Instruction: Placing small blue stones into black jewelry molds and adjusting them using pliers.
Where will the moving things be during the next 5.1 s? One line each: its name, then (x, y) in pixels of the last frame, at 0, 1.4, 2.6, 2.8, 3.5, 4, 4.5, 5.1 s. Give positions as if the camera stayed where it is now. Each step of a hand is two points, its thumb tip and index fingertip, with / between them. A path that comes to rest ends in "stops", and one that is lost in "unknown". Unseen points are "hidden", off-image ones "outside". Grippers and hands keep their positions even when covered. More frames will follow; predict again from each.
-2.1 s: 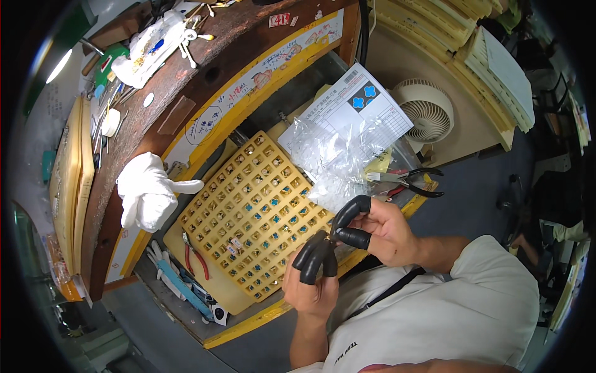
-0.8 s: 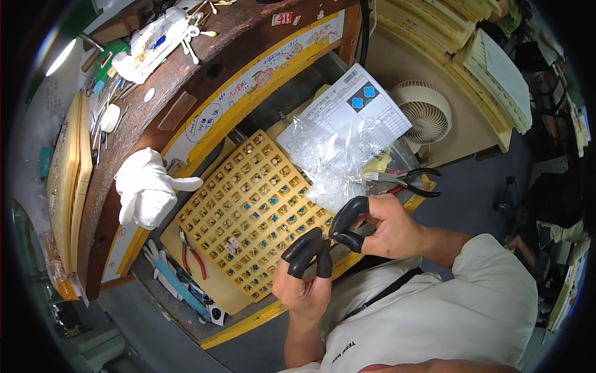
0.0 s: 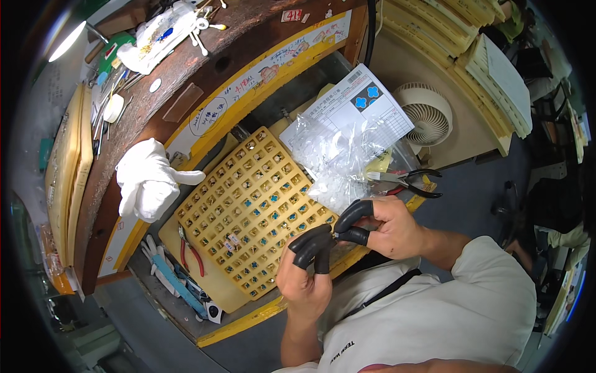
small gold earring with blue stone: (332, 235) (331, 238) (324, 233) (292, 244) hidden hidden hidden hidden
left hand: (322, 248)/(324, 239) (323, 247)/(317, 239) (315, 254)/(317, 242) (281, 266)/(280, 247) (206, 261)/(202, 257) (196, 263)/(192, 266) (196, 258)/(191, 260) (241, 241)/(226, 235)
right hand: (349, 237)/(340, 228) (346, 239)/(335, 234) (338, 240)/(337, 221) (337, 237)/(334, 223) (342, 238)/(334, 227) (391, 162)/(388, 155) (361, 161)/(363, 158) (342, 168)/(349, 162)

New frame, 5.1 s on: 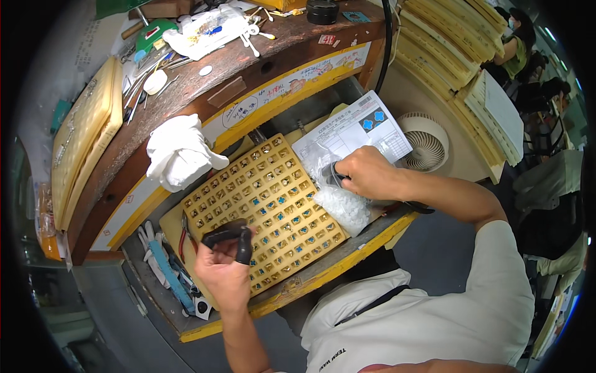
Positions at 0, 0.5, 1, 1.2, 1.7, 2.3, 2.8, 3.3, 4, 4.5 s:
small gold earring with blue stone: (247, 227) (281, 239) (292, 234) (298, 233) (314, 235) (319, 243) (315, 242) (307, 242) (316, 239) (321, 239)
left hand: (247, 235)/(233, 226) (284, 247)/(267, 237) (292, 243)/(284, 235) (298, 243)/(289, 233) (312, 246)/(299, 239) (313, 255)/(304, 243) (308, 256)/(303, 245) (305, 252)/(293, 243) (310, 253)/(303, 242) (312, 252)/(311, 243)
right hand: (345, 182)/(352, 176) (357, 174)/(360, 170) (395, 166)/(392, 154) (366, 211)/(363, 197) (333, 240)/(326, 229) (336, 242)/(329, 233) (338, 244)/(329, 234) (334, 236)/(322, 228) stops

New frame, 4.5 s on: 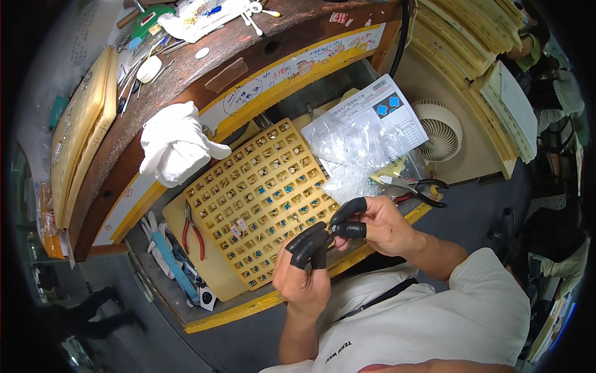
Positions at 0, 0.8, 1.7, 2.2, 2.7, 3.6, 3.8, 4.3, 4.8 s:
black-handled pliers: (412, 186) (412, 186) (412, 186) (412, 186) (412, 186) (412, 186) (412, 185) (394, 243) (331, 275)
small gold earring with blue stone: (330, 231) (327, 231) (335, 235) (333, 234) (335, 238) (301, 244) (293, 251) (295, 246) (302, 253)
left hand: (319, 245)/(319, 236) (318, 244)/(317, 237) (316, 247)/(320, 239) (320, 244)/(319, 236) (325, 246)/(322, 240) (300, 249)/(289, 246) (295, 253)/(279, 249) (291, 256)/(285, 241) (297, 261)/(292, 247)
right hand: (345, 229)/(333, 222) (343, 232)/(335, 225) (349, 238)/(340, 231) (346, 239)/(337, 232) (348, 242)/(340, 234) (405, 207)/(409, 199) (428, 208)/(433, 199) (391, 259)/(389, 260) (343, 287)/(330, 301)

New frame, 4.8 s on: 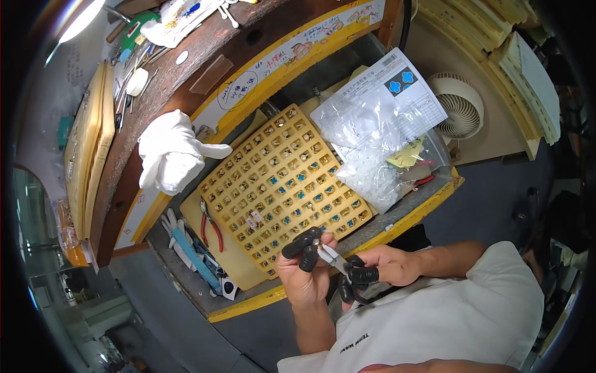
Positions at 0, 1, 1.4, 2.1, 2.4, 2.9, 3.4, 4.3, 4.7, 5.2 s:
black-handled pliers: (345, 268) (348, 266) (348, 269) (393, 232) (430, 194) (434, 173) stops
small gold earring with blue stone: hidden hidden hidden hidden hidden hidden hidden hidden (323, 164) (348, 230)
left hand: (312, 252)/(307, 238) (317, 256)/(313, 239) (310, 255)/(305, 239) (222, 238)/(221, 223) (228, 246)/(222, 239) (230, 241)/(224, 243) (298, 224)/(290, 203) (342, 173)/(340, 157) (324, 177)/(314, 164) (347, 237)/(334, 229)
right hand: (359, 278)/(346, 291) (359, 273)/(358, 294) (363, 272)/(361, 291) (405, 242)/(390, 252) (435, 206)/(428, 210) (452, 193)/(457, 185) (424, 135)/(403, 119) (394, 150)/(396, 141) (422, 138)/(417, 131) (431, 189)/(432, 172)

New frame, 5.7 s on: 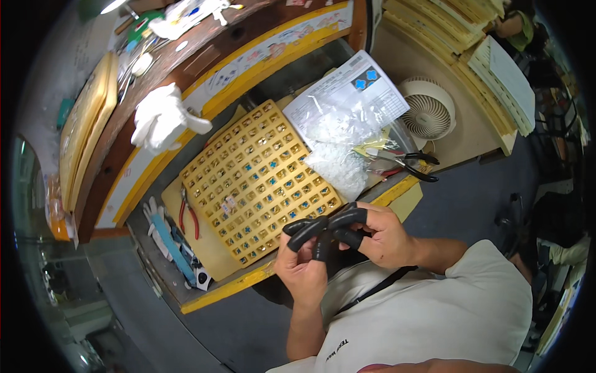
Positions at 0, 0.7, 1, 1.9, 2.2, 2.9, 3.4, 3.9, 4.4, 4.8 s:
small gold earring with blue stone: (327, 228) (327, 237) (330, 239) (330, 239) (327, 239) (325, 230) (305, 225) (306, 225) (306, 226) (309, 229)
left hand: (324, 239)/(314, 224) (319, 244)/(313, 238) (317, 244)/(316, 238) (314, 248)/(316, 242) (313, 248)/(314, 237) (312, 250)/(312, 234) (300, 235)/(294, 224) (303, 235)/(294, 227) stops
right hand: (345, 237)/(334, 227) (342, 243)/(332, 233) (339, 243)/(335, 234) (346, 243)/(336, 238) (338, 238)/(331, 231) (335, 234)/(330, 228) (323, 222)/(307, 217) (319, 225)/(308, 217) (319, 226)/(307, 219) (330, 224)/(310, 220)

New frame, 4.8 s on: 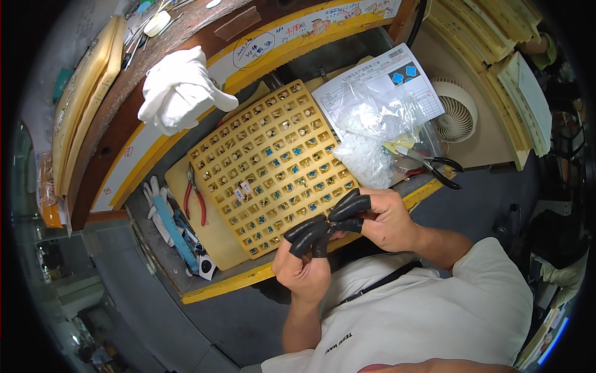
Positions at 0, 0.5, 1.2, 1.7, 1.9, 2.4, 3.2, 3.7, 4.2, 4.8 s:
black-handled pliers: (427, 161) (427, 161) (427, 161) (427, 161) (427, 161) (427, 163) (348, 258) (350, 257) (349, 257) (421, 187)
small gold earring with blue stone: (331, 226) (331, 224) (334, 224) (330, 228) (333, 231) (303, 230) (325, 233) (326, 235) (327, 237) hidden
left hand: (321, 234)/(317, 225) (321, 234)/(320, 225) (325, 232)/(320, 226) (330, 235)/(322, 227) (326, 236)/(319, 229) (303, 234)/(287, 229) (316, 238)/(313, 225) (322, 243)/(319, 229) (320, 245)/(318, 232) (210, 216)/(212, 199)
right hand: (352, 221)/(334, 216) (351, 224)/(339, 224) (346, 226)/(338, 217) (349, 223)/(336, 209) (359, 228)/(355, 215) (439, 186)/(442, 178) (365, 272)/(356, 283) (363, 267)/(360, 284) (363, 269)/(363, 285) (430, 207)/(407, 210)

